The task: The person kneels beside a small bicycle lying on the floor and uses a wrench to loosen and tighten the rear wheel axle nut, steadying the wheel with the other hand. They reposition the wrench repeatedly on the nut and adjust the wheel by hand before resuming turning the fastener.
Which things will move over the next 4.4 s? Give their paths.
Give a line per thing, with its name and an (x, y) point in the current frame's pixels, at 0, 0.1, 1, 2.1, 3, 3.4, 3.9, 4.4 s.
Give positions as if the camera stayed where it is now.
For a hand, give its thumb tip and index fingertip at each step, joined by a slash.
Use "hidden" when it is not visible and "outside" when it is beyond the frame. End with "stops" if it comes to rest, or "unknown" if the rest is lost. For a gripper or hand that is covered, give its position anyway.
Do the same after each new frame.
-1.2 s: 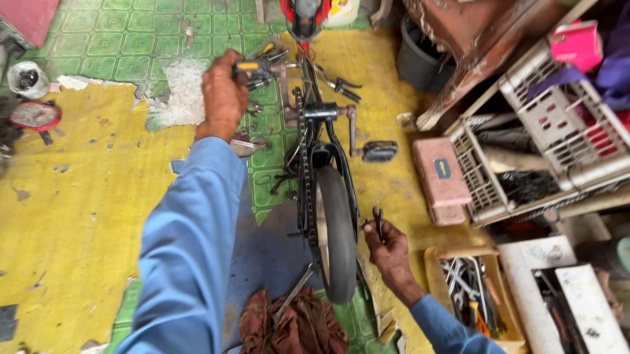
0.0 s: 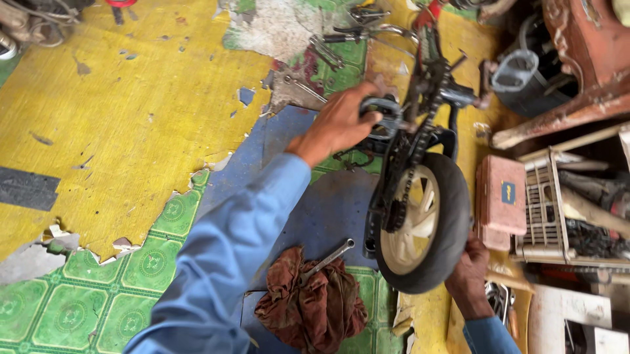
small dark open-end wrench: (469, 226) (469, 226) (474, 233) (484, 239) (482, 238) (484, 240) (484, 239) (479, 238)
left hand: (382, 114)/(380, 94) (375, 136)/(372, 112) (395, 240)/(385, 217) (469, 132)/(472, 139) (463, 141)/(425, 133) (473, 160)/(438, 157) (446, 168)/(421, 160) (396, 224)/(399, 216)
right hand: (448, 227)/(449, 222) (448, 228)/(450, 222) (459, 231)/(455, 236) (472, 234)/(464, 239) (469, 233)/(462, 239) stops

